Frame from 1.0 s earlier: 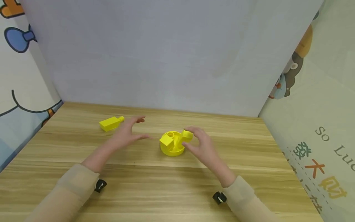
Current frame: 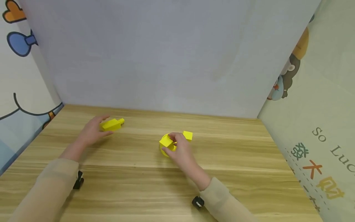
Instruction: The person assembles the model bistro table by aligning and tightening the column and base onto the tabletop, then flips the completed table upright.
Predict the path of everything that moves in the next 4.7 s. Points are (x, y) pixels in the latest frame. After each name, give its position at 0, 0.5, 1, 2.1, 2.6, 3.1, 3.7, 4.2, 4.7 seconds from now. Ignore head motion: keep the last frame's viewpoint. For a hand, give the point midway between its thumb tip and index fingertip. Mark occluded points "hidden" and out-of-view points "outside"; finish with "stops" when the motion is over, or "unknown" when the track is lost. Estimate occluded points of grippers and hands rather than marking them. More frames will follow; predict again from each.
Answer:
yellow square table leg: (113, 125) (112, 126) (113, 126) (122, 123) (136, 125) (152, 129) (160, 133) stops
yellow square table leg: (166, 142) (169, 144) (173, 147) (179, 149) (178, 147) (179, 145) (179, 144) (180, 142) (180, 141)
yellow square table leg: (187, 136) (188, 135) (187, 133) (182, 132) (179, 131) (176, 129) (176, 129) stops
left hand: (113, 123) (110, 126) (110, 124) (122, 119) (136, 119) (152, 124) (160, 127) (162, 129) (162, 129)
right hand: (164, 141) (167, 142) (170, 144) (177, 147) (179, 145) (179, 142) (177, 141) (177, 139) (178, 138)

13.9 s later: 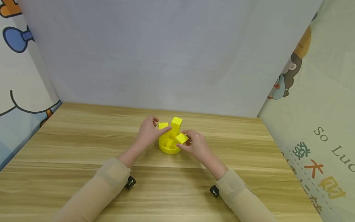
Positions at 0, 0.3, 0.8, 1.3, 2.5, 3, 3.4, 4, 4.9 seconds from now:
left hand: (164, 124) (165, 125) (165, 126) (166, 128) (170, 130) (169, 131) (166, 132) (164, 130) (160, 130)

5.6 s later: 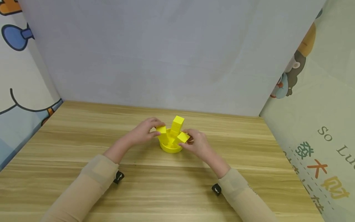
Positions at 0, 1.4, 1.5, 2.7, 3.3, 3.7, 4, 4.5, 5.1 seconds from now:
round yellow tabletop: (171, 144) (172, 144) (172, 144) (174, 145) (172, 145) (176, 146) (176, 148) (183, 144) (178, 141)
yellow square table leg: (163, 134) (163, 134) (163, 134) (167, 134) (167, 132) (167, 131) (168, 131) (178, 120) hidden
yellow square table leg: (181, 139) (180, 141) (180, 141) (186, 139) (185, 136) (188, 131) (189, 133) (195, 129) hidden
left hand: (162, 128) (163, 128) (163, 128) (165, 131) (168, 126) (168, 123) (169, 123) (172, 141) (170, 140)
right hand: (179, 137) (178, 138) (178, 139) (185, 135) (186, 142) (182, 145) (183, 146) (192, 135) (187, 133)

